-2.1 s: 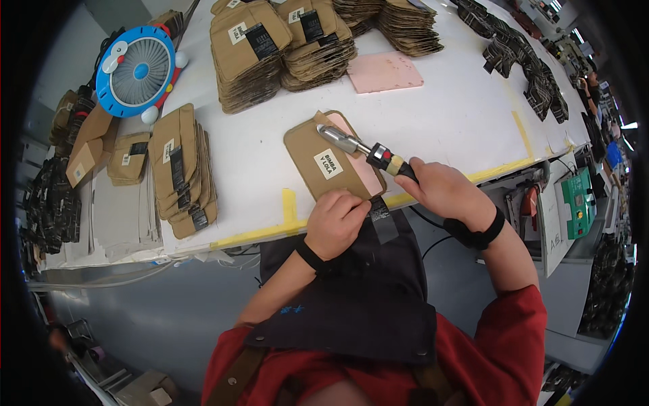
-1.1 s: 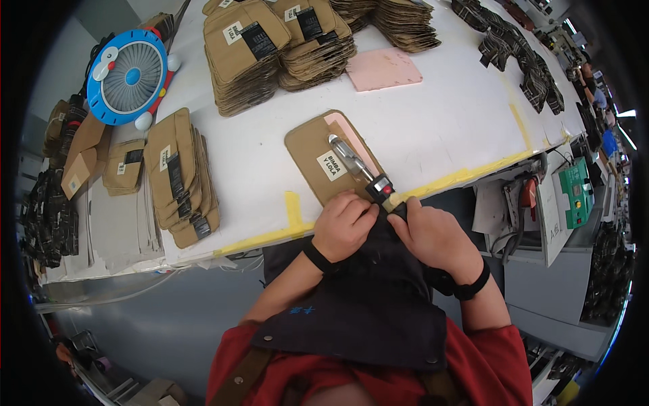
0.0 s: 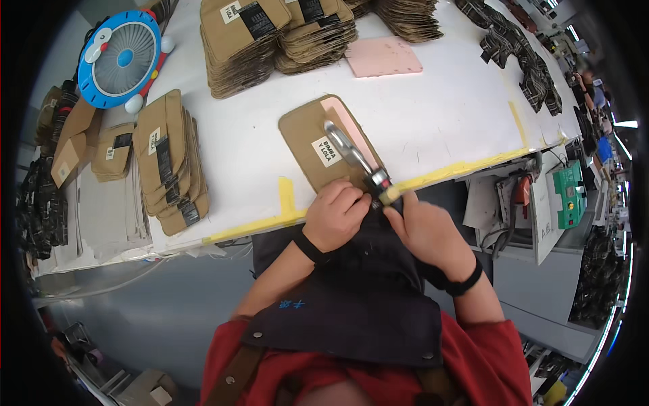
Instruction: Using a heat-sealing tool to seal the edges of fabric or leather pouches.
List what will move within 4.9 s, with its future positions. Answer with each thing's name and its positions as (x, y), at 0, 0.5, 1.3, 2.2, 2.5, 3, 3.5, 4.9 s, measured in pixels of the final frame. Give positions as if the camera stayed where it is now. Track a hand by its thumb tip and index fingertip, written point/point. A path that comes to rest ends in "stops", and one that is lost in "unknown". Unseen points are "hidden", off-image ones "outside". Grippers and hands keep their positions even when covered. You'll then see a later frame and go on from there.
heat-sealing tool with black handle: (376, 180) (385, 166) (379, 185) (359, 137) (358, 131) (399, 210) (362, 128) (388, 201)
left hand: (363, 202)/(366, 200) (364, 198)/(366, 199) (363, 200)/(364, 200) (366, 198)/(366, 192) (365, 191)/(366, 172) (363, 202)/(370, 198) (364, 193)/(362, 169) (362, 209)/(368, 204)
right hand: (385, 207)/(406, 206) (395, 201)/(408, 200) (388, 219)/(406, 216) (371, 167)/(392, 173) (371, 162)/(393, 170) (403, 241)/(424, 240) (379, 156)/(396, 163) (396, 233)/(415, 232)

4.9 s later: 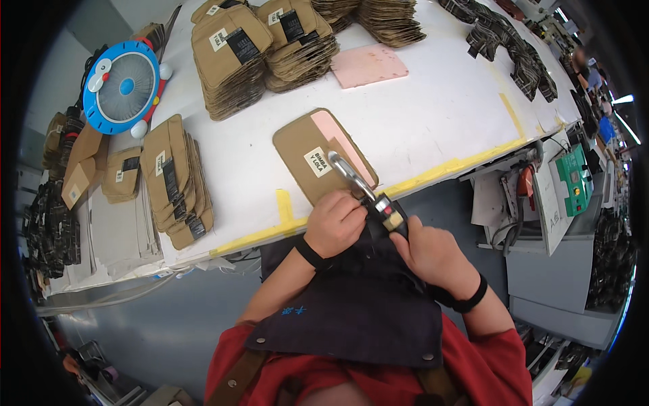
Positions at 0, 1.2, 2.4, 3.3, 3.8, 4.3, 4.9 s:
heat-sealing tool with black handle: (382, 205) (360, 150) (364, 99) stops
pink insert card: (336, 135) (336, 135) (334, 144) (325, 154) (329, 160) (370, 89) (336, 148)
tan labelled pouch: (317, 159) (317, 159) (324, 158) (185, 157) (169, 164) stops
tan labelled pouch: (227, 43) (227, 43) (227, 43) (227, 43) (238, 36) (283, 171) (301, 171)
left hand: (359, 215)/(364, 210) (359, 213)/(361, 210) (302, 185)/(298, 172) (192, 108)/(186, 87) (252, 61)/(250, 55) (317, 204)/(309, 201) (313, 190)/(288, 151)
right hand: (393, 235)/(413, 233) (383, 182)/(403, 181) (346, 150)/(350, 149) (344, 148)/(344, 148) (355, 141)/(352, 140) (401, 103)/(400, 98) (357, 140)/(359, 134)

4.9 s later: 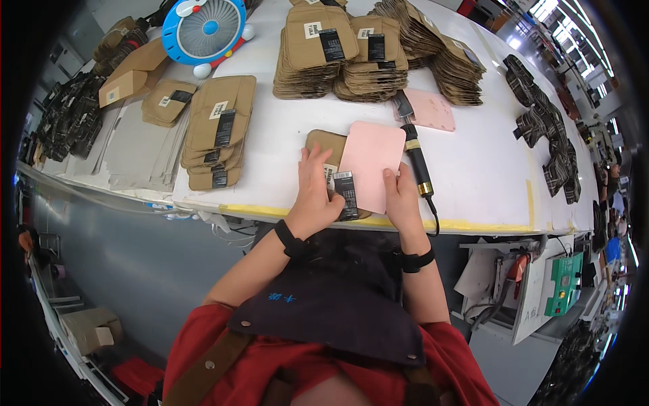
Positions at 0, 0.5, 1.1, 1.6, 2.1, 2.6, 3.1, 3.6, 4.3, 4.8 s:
heat-sealing tool with black handle: (410, 135) (410, 135) (410, 135) (410, 135) (423, 152) (396, 216) (397, 218) (381, 175) (395, 186) (385, 220)
pink insert card: (371, 165) (405, 146) (381, 173) (374, 163) (379, 156) stops
tan labelled pouch: (331, 173) (344, 168) (344, 170) (347, 165) stops
left hand: (333, 194)/(327, 151) (334, 197)/(332, 158) (336, 191)/(334, 148) (350, 195)/(341, 151) (360, 213)/(369, 194) (358, 222)/(363, 221) (357, 213)/(360, 213) (344, 207)/(355, 200) (360, 216)/(373, 213) (359, 225)/(369, 220)
right hand: (389, 168)/(392, 164) (414, 160)/(431, 151) (388, 182)/(397, 167) (380, 186)/(389, 170) (411, 195)/(427, 177) (405, 242)/(417, 234) (400, 243)/(416, 243) (379, 201)/(391, 206) (397, 213)/(410, 218) (384, 246)/(400, 248)

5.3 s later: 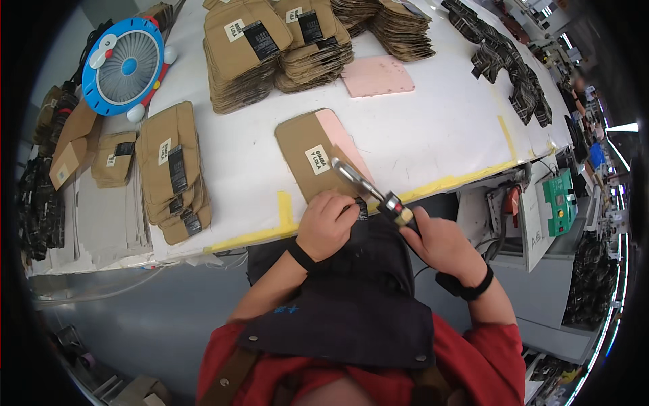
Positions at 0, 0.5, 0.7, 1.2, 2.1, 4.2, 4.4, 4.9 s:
heat-sealing tool with black handle: (390, 205) (352, 147) (373, 201) (379, 214) (344, 143) (361, 183) (380, 224) (346, 148)
right hand: (403, 228)/(419, 219) (365, 179)/(383, 178) (378, 226)/(396, 223) (381, 239)/(399, 237) (354, 173)/(374, 177) (368, 212)/(386, 208) (383, 253)/(402, 248) (355, 176)/(374, 178)

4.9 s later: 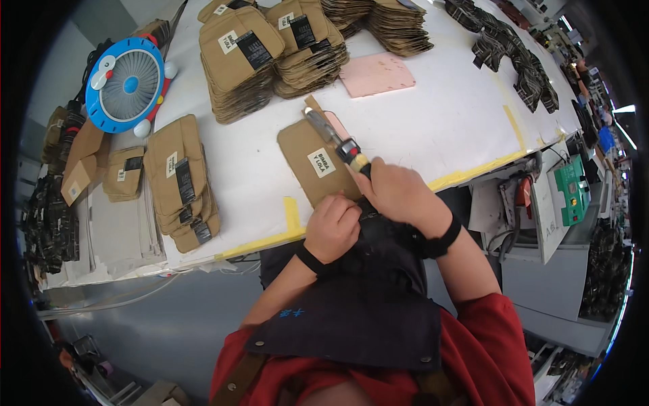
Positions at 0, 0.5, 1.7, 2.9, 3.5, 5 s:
heat-sealing tool with black handle: (348, 151) (370, 190) (383, 101) stops
pink insert card: (338, 127) (338, 127) (346, 138) (335, 157) (335, 161) (367, 114)
tan labelled pouch: (320, 162) (320, 162) (316, 164) (172, 169) stops
tan labelled pouch: (238, 46) (238, 46) (238, 46) (236, 46) (235, 43) (315, 178)
left hand: (350, 216)/(357, 212) (348, 217)/(355, 215) (306, 202)/(302, 182) (235, 91)/(233, 70) (240, 76)/(233, 73) (334, 218)/(326, 205)
right hand: (359, 178)/(379, 179) (379, 219)/(399, 214) (351, 162)/(354, 148) (358, 152)/(359, 153) (357, 154)/(358, 154) (383, 119)/(386, 116)

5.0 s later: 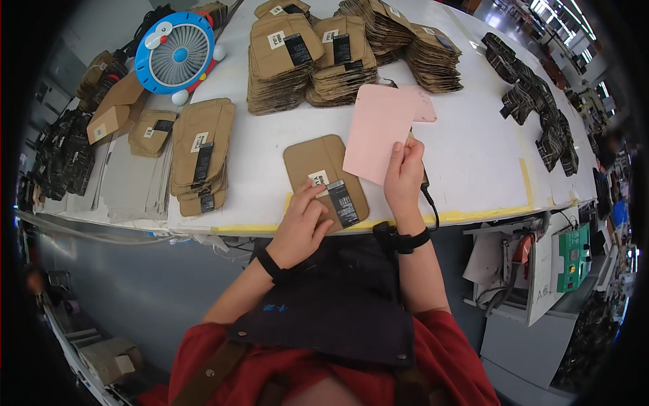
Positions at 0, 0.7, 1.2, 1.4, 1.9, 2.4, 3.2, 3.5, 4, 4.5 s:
heat-sealing tool with black handle: (403, 129) (403, 129) (403, 129) (401, 128) (397, 202) (401, 217) (417, 242) (385, 199) (385, 215) (378, 209)
pink insert card: (379, 134) (370, 170) (364, 156) stops
tan labelled pouch: (323, 184) (337, 181) (342, 176) stops
left hand: (331, 226)/(327, 211) (333, 194)/(327, 156) (349, 188)/(339, 150) (358, 202)/(348, 167) (365, 225)/(373, 219) (364, 225)/(373, 219) (361, 226)/(370, 222) (363, 225)/(371, 222) (364, 226)/(366, 225) (364, 228)/(362, 229)
right hand: (397, 145)/(402, 143) (386, 176)/(389, 159) (368, 179)/(373, 161) (393, 169)/(404, 145) (418, 239)/(416, 222) (410, 238)/(426, 233) (427, 262)/(444, 255) (393, 227)/(410, 226) (386, 241)/(405, 242) (379, 234)/(398, 238)

